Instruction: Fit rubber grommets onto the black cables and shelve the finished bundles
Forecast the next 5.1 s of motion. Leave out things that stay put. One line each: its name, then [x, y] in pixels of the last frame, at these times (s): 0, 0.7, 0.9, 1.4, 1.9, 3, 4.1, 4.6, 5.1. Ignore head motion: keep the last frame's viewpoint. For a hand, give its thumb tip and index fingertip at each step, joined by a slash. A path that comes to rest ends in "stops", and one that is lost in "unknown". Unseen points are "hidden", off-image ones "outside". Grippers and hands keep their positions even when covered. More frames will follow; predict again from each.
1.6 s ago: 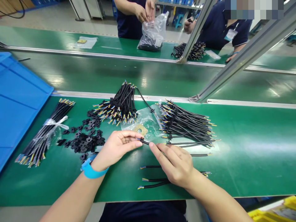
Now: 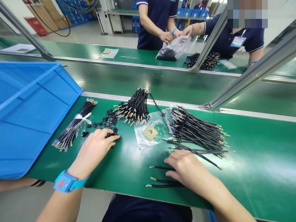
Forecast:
black cable: [178, 170] [178, 150] [184, 156] [183, 147] [181, 147] [182, 163] hidden hidden hidden
black cable: [178, 182] [178, 182] [178, 182] [178, 182] [178, 182] [178, 182] [178, 150] [181, 152] [176, 150]
black rubber grommet: [114, 134] [139, 124] [138, 126] [147, 131] [149, 135] [161, 155] hidden hidden hidden
black rubber grommet: hidden hidden hidden hidden hidden hidden [134, 133] [140, 130] [144, 134]
left hand: [115, 139]/[118, 137] [141, 126]/[140, 123] [142, 127]/[139, 126] [147, 131]/[152, 125] [148, 135]/[155, 129] [160, 156]/[164, 152] [135, 136]/[135, 135] [141, 132]/[140, 129] [146, 135]/[145, 132]
right hand: [167, 167]/[170, 165] [164, 144]/[159, 142] [164, 143]/[160, 140] [171, 144]/[162, 136] [172, 147]/[161, 141] [162, 153]/[165, 163] [164, 144]/[157, 140] [166, 143]/[159, 136] [168, 147]/[159, 139]

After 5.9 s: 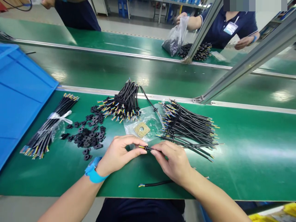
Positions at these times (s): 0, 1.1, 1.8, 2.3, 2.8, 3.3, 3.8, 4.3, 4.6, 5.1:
black cable: [167, 157] [190, 147] hidden hidden hidden hidden hidden hidden hidden hidden
black cable: [171, 181] [174, 182] [172, 155] [170, 152] [167, 148] [167, 160] [169, 159] [172, 158] hidden hidden
black rubber grommet: [147, 148] [170, 147] hidden hidden hidden hidden hidden hidden hidden hidden
black rubber grommet: hidden [99, 144] [127, 129] [133, 135] [139, 141] [146, 154] [148, 154] [150, 153] hidden hidden
left hand: [146, 150]/[146, 146] [98, 147]/[99, 145] [129, 133]/[126, 129] [134, 137]/[132, 134] [140, 144]/[138, 140] [147, 158]/[146, 153] [147, 156]/[147, 151] [147, 157]/[149, 147] [144, 150]/[143, 137] [186, 150]/[186, 152]
right hand: [154, 150]/[151, 150] [157, 185]/[159, 182] [155, 143]/[151, 142] [160, 145]/[150, 140] [162, 149]/[150, 141] [151, 156]/[150, 158] [153, 154]/[151, 157] [156, 151]/[157, 158] [180, 127]/[176, 123] [193, 109]/[190, 111]

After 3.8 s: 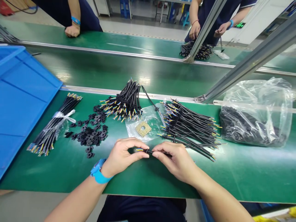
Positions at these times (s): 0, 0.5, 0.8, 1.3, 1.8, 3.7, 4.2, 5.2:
large bundle of black cables: [190, 126] [190, 126] [190, 126] [190, 126] [192, 135] hidden outside outside
left hand: [148, 155]/[148, 150] [148, 156]/[150, 146] [145, 149]/[144, 135] [187, 149]/[187, 151] [209, 136]/[207, 137] unknown
right hand: [154, 153]/[152, 156] [157, 149]/[158, 156] [181, 126]/[177, 122] [195, 109]/[191, 111] [201, 134]/[195, 134] outside outside outside

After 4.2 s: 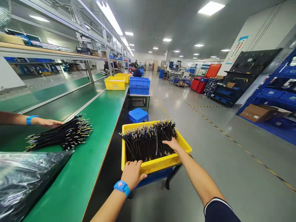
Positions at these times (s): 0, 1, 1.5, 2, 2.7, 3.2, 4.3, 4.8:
thick bundle of black cables: [62, 134] [62, 134] [62, 134] [62, 134] [74, 142] [68, 144] [105, 127] [146, 144]
left hand: [145, 175]/[143, 163] [145, 185]/[142, 168] [117, 203]/[119, 185] outside/[5, 141] [58, 146]/[67, 135] unknown
right hand: [161, 140]/[163, 138] [160, 136]/[160, 130] [90, 159]/[90, 156] [48, 139]/[46, 143] [54, 144]/[54, 148] [59, 142]/[54, 148] [91, 126]/[98, 126] [151, 146]/[153, 150]

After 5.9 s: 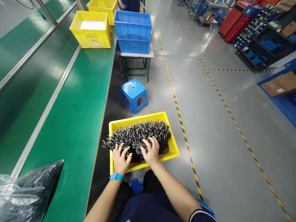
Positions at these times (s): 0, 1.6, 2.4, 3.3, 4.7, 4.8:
left hand: [131, 152]/[130, 147] outside outside outside outside outside
right hand: [141, 147]/[142, 139] [86, 199]/[76, 186] outside outside outside outside

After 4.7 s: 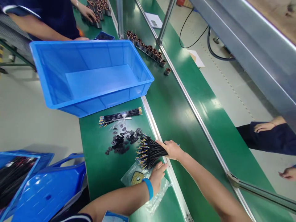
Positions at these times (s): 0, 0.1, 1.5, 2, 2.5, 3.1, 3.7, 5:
left hand: [168, 165]/[165, 162] [168, 158]/[165, 155] unknown

